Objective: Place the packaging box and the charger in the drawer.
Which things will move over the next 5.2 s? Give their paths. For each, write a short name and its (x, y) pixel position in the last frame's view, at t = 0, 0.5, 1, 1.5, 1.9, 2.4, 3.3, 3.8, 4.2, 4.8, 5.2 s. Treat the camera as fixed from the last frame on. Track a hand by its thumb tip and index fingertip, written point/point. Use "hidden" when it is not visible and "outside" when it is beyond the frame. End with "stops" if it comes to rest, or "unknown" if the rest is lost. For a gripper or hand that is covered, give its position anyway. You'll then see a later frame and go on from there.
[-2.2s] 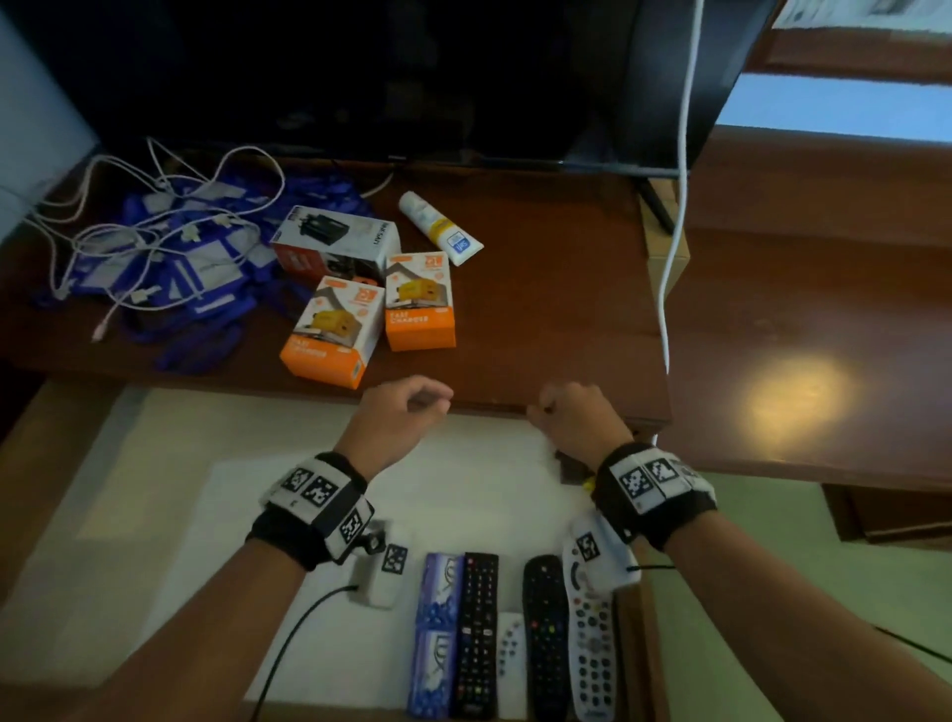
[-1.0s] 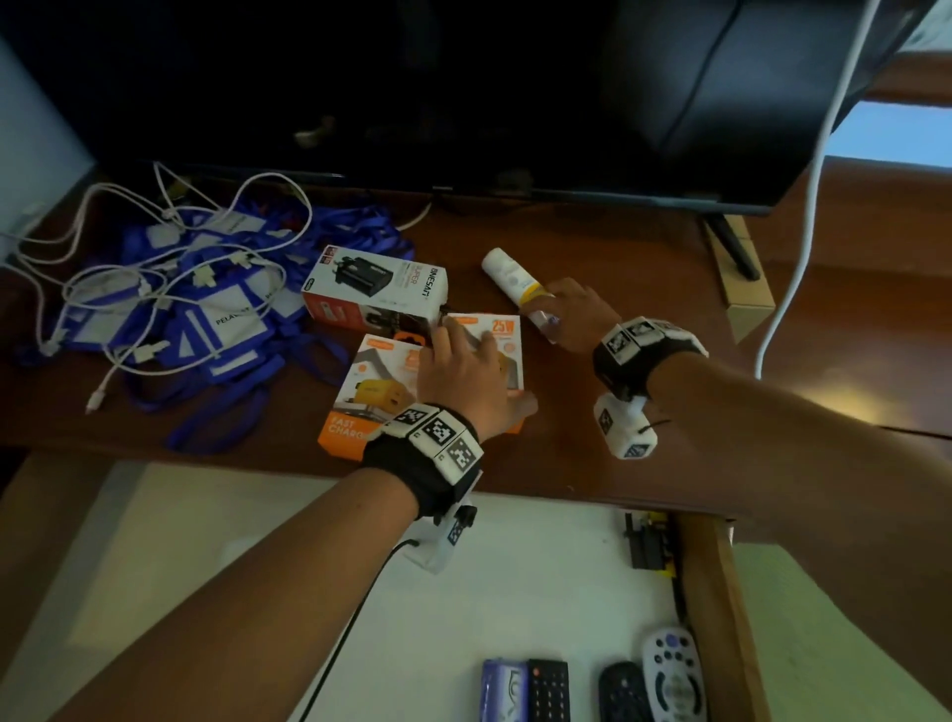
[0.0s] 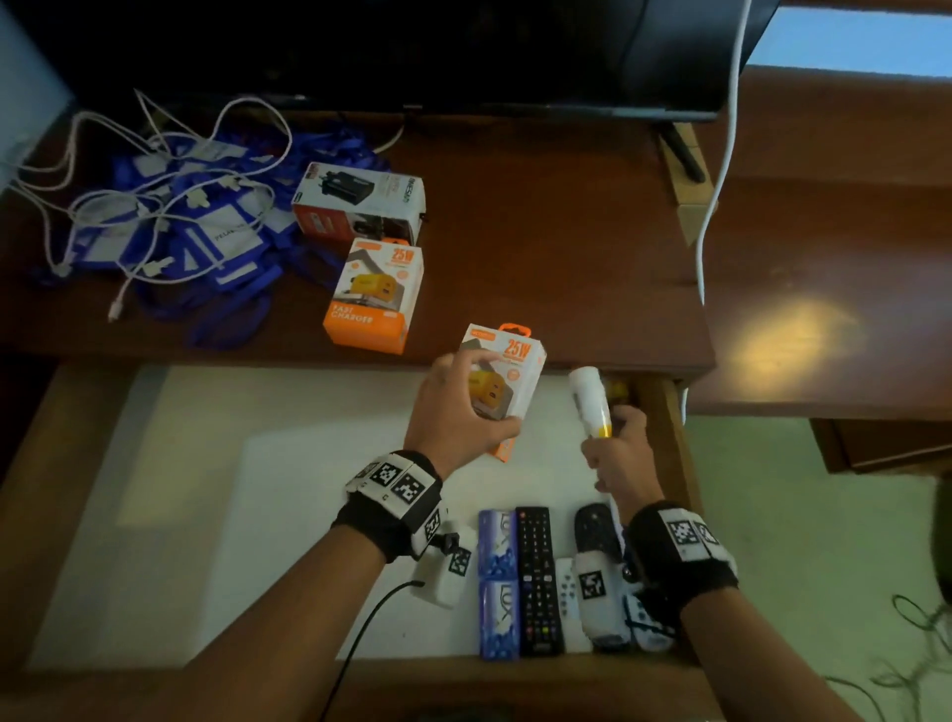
orange and white charger box: (498, 387) (421, 506) (398, 538) (386, 567) (388, 557) (386, 561) (408, 579) (404, 583) (424, 576) stops
orange and white charger box: (375, 295) (375, 295) (375, 295) (375, 295) (375, 295) (375, 295) (375, 295) (375, 295) (375, 295) (376, 286) (404, 300)
white and yellow tube: (593, 412) (533, 511) (468, 582) (443, 595) (447, 594) stops
white Onesam charger box: (359, 204) (359, 204) (359, 204) (359, 204) (359, 204) (359, 204) (359, 204) (359, 204) (359, 204) (370, 204) (390, 212)
left hand: (515, 423)/(496, 360) (438, 534)/(407, 478) (423, 586)/(374, 503) (417, 619)/(362, 515) (407, 613)/(370, 510) (401, 622)/(373, 517) (415, 628)/(377, 526) (404, 613)/(360, 516) (345, 420)/(345, 403) (325, 222)/(329, 174) (359, 225)/(359, 158)
right hand: (584, 448)/(605, 415) (523, 536)/(531, 519) (440, 575)/(467, 546) (428, 571)/(435, 520) (449, 568)/(442, 525) (475, 576)/(468, 514) (468, 576)/(462, 523) (470, 538)/(469, 510) (387, 403)/(381, 417) (325, 300)/(383, 274) (360, 336)/(414, 295)

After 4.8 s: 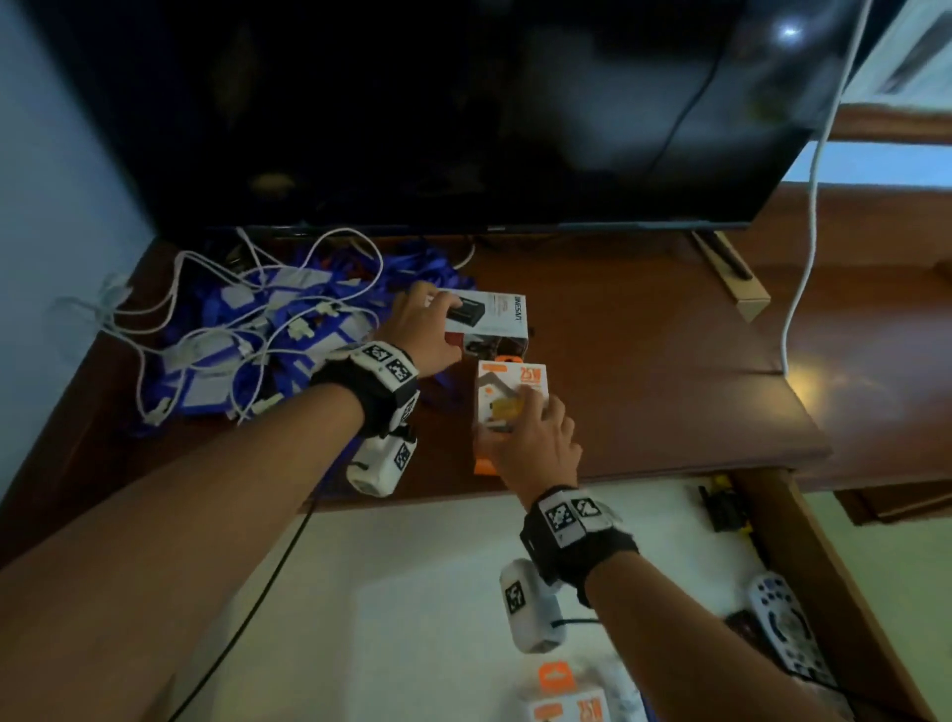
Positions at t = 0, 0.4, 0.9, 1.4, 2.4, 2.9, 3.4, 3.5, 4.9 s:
orange and white charger box: (509, 405) (537, 416) (556, 439) (562, 628) outside outside outside outside outside
white Onesam charger box: (482, 322) (484, 325) (488, 329) (413, 645) (391, 721) outside outside stops
left hand: (455, 346)/(452, 299) (469, 342)/(463, 278) (510, 355)/(435, 306) (446, 720)/(371, 673) outside/(332, 692) outside/(328, 701) outside/(359, 702) outside/(360, 702) outside
right hand: (473, 427)/(519, 394) (511, 461)/(554, 412) (530, 494)/(580, 437) (556, 684)/(594, 610) outside/(495, 697) outside/(529, 676) outside/(535, 710) outside/(529, 701) outside/(574, 685)

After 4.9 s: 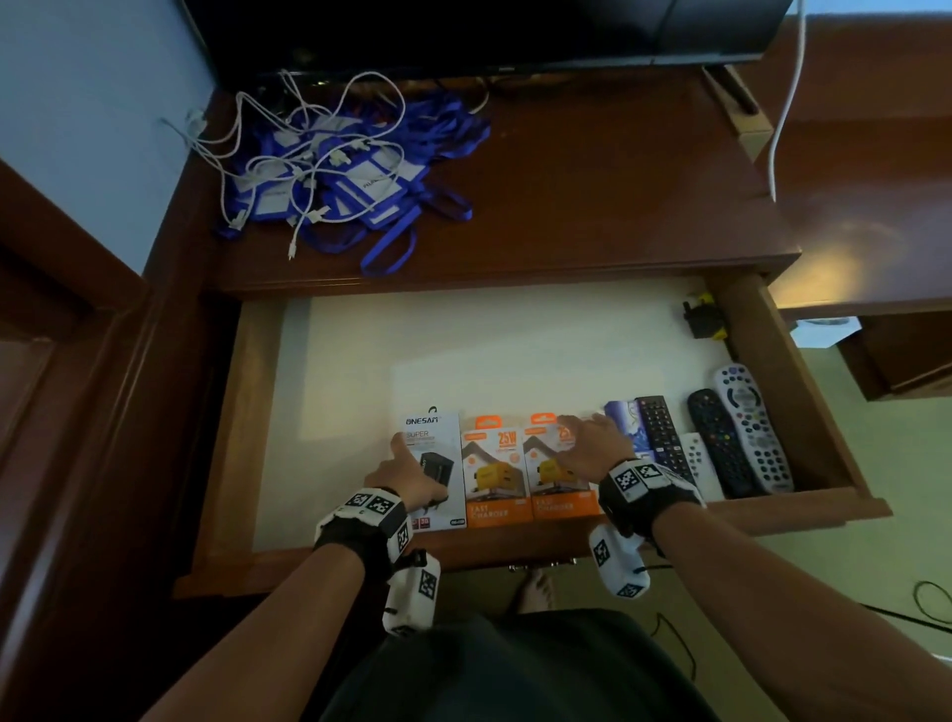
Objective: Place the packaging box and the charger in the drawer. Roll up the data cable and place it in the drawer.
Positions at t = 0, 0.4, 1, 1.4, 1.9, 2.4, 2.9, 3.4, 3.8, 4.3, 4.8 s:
white data cable: (260, 167) (260, 167) (260, 167) (266, 168) (275, 194) (266, 83) outside outside outside outside outside
left hand: (445, 493)/(400, 433) (439, 472)/(385, 431) (377, 278)/(369, 269) (323, 189)/(304, 166) (301, 212)/(307, 195) (243, 52)/(260, 78) outside outside outside outside outside
right hand: (532, 441)/(557, 418) (543, 426)/(554, 395) (494, 279)/(507, 243) (473, 264)/(506, 233) (479, 264)/(509, 230) (478, 265)/(507, 229) (477, 241)/(486, 244) (371, 23)/outside (323, 71)/(312, 33) (317, 85)/(323, 113) outside

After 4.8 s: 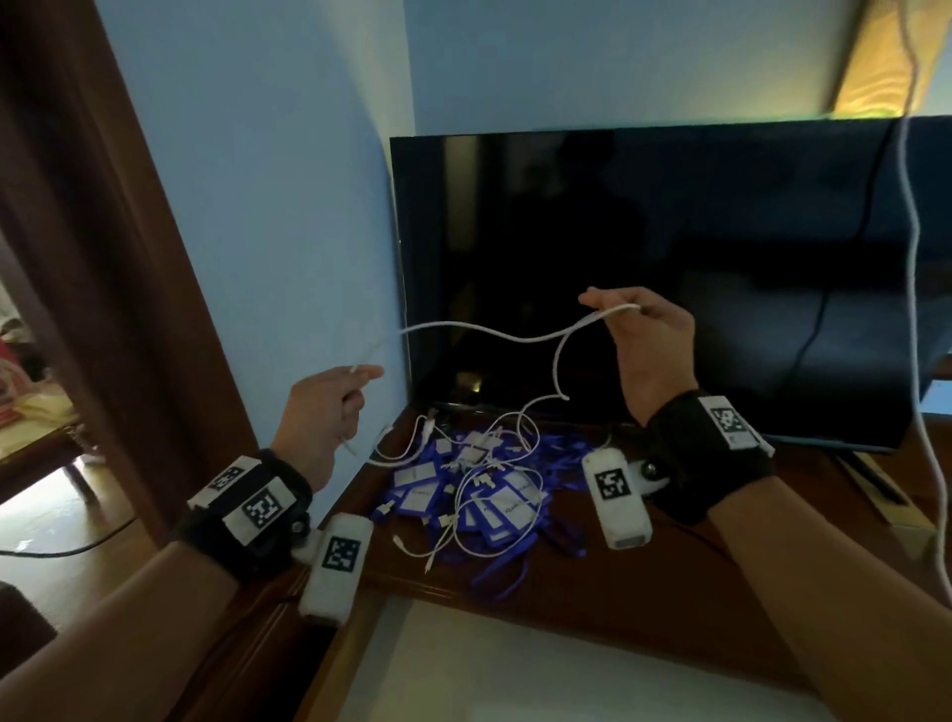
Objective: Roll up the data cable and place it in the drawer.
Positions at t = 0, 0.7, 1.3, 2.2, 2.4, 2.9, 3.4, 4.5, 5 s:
white data cable: (513, 336) (536, 493) (528, 438) (578, 602) (574, 624) outside outside outside outside
left hand: (358, 374)/(381, 374) (305, 428)/(291, 423) (313, 421)/(312, 413) (412, 497)/(406, 506) (428, 503)/(426, 512) (509, 597)/(509, 601) (551, 704)/outside (474, 604)/(489, 643) (518, 605)/(526, 672)
right hand: (602, 301)/(592, 299) (656, 517)/(650, 540) (704, 355)/(672, 361) (738, 628)/(741, 616) (704, 709)/(698, 678) (664, 706)/(670, 704) (596, 717)/outside outside (571, 631)/(572, 669)

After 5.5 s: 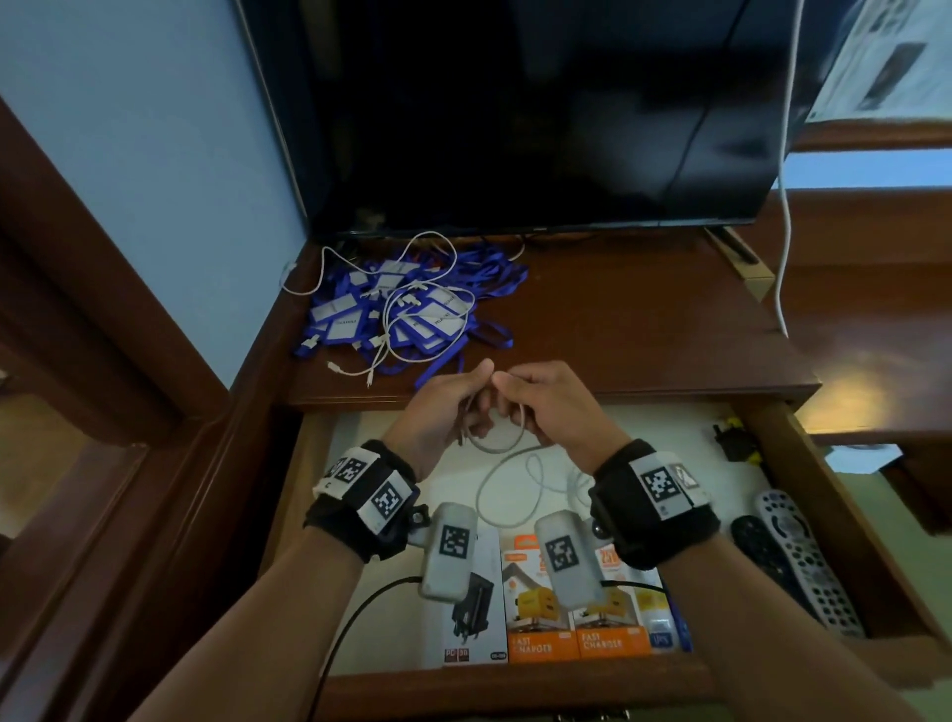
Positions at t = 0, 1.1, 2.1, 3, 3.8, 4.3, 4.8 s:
white data cable: (497, 420) (469, 402) (450, 402) (491, 406) (447, 370) (481, 373) (488, 377)
left hand: (493, 363)/(487, 404) (440, 362)/(446, 403) (436, 332)/(472, 358) (476, 358)/(487, 407) (405, 300)/(441, 320) (468, 352)/(490, 384) (475, 354)/(480, 396)
right hand: (497, 373)/(500, 409) (524, 424)/(544, 429) (479, 448)/(486, 469) (522, 377)/(531, 403) (492, 424)/(492, 433) (516, 368)/(509, 382) (513, 346)/(514, 358)

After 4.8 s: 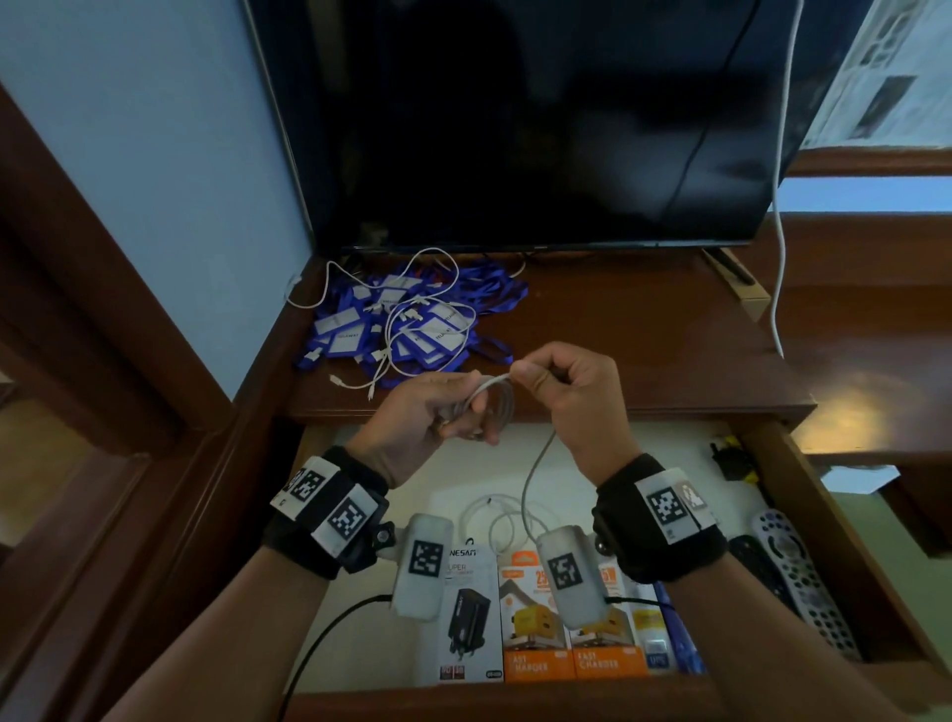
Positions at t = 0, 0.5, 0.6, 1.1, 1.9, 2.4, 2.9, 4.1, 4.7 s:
white data cable: (488, 396) (449, 366) (443, 362) (435, 359) (481, 437) (452, 410) (413, 386) (481, 427) (459, 380)
left hand: (475, 373)/(480, 414) (426, 323)/(432, 359) (415, 316)/(426, 350) (415, 323)/(444, 347) (476, 399)/(479, 439) (444, 380)/(451, 405) (382, 362)/(406, 381) (461, 389)/(469, 424) (453, 359)/(472, 380)
right hand: (513, 366)/(514, 378) (562, 416)/(570, 430) (564, 419)/(573, 429) (472, 452)/(477, 456) (515, 408)/(532, 424) (521, 437)/(539, 453) (492, 481)/(498, 490) (524, 427)/(533, 454) (482, 460)/(483, 474)

